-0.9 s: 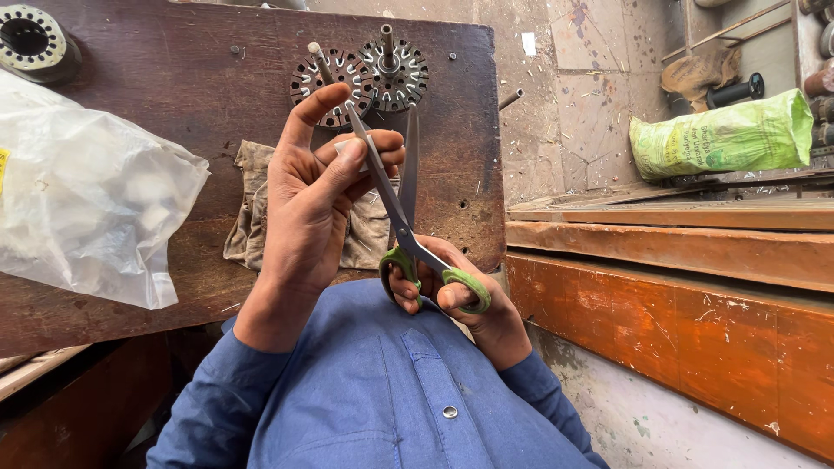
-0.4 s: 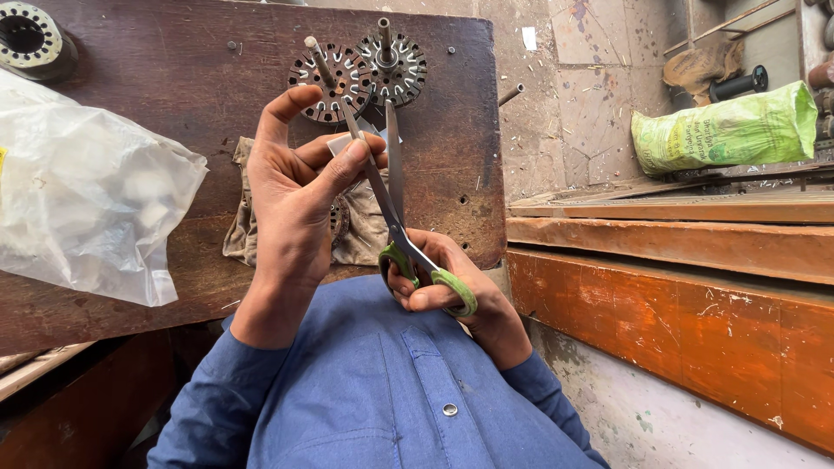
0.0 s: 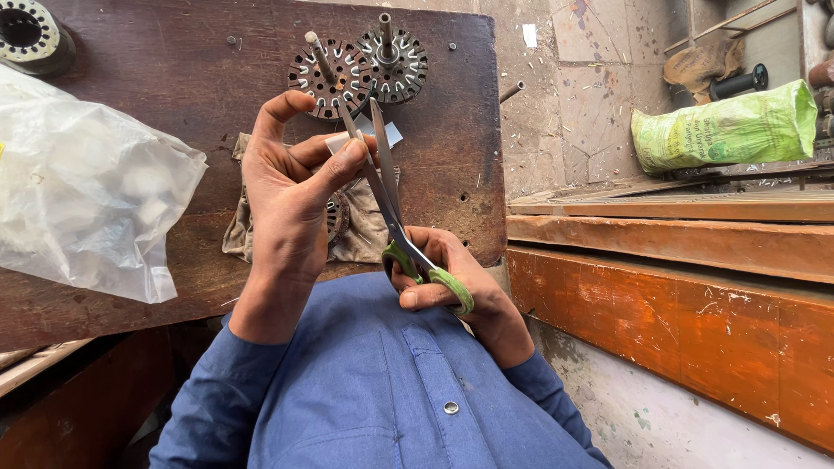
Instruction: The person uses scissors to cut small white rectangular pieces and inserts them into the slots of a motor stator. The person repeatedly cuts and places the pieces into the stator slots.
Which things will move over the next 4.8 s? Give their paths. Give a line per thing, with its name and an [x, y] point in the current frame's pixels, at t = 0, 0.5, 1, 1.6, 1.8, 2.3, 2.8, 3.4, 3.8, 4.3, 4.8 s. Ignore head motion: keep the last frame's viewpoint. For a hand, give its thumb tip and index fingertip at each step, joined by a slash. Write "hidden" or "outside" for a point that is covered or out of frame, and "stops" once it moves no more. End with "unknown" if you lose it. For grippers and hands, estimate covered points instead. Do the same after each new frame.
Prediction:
green-handled scissors: [396, 232] [395, 230] [393, 229] [392, 228] [392, 228] [414, 217] [477, 222] [453, 222] [461, 236] [394, 220] [401, 213]
small white rectangular piece: [339, 142] [338, 140] [337, 140] [338, 141] [338, 141] [351, 136] [435, 202] stops
small white rectangular piece: hidden hidden hidden hidden hidden hidden [336, 139] [336, 139] [316, 128] [364, 122] [373, 123]
left hand: [355, 146]/[313, 98] [352, 143]/[305, 108] [349, 141]/[300, 108] [349, 141]/[301, 111] [351, 142]/[303, 112] [348, 137]/[327, 113] [378, 162]/[380, 159] [339, 148]/[321, 134] [320, 130]/[314, 117] [354, 119]/[346, 90] [377, 128]/[360, 94]
right hand: [404, 305]/[394, 264] [401, 301]/[393, 263] [396, 298]/[398, 266] [389, 299]/[403, 269] [388, 297]/[403, 270] [407, 279]/[415, 258] [451, 259]/[457, 255] [426, 259]/[443, 255] [437, 254]/[457, 259] [393, 283]/[395, 256] [408, 271]/[396, 254]

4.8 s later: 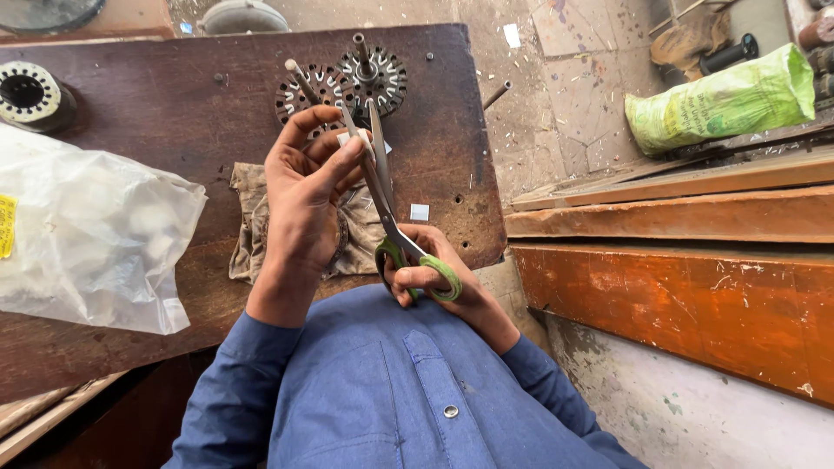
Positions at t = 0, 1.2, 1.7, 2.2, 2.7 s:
left hand: [354, 143]/[335, 113] [348, 142]/[302, 115] stops

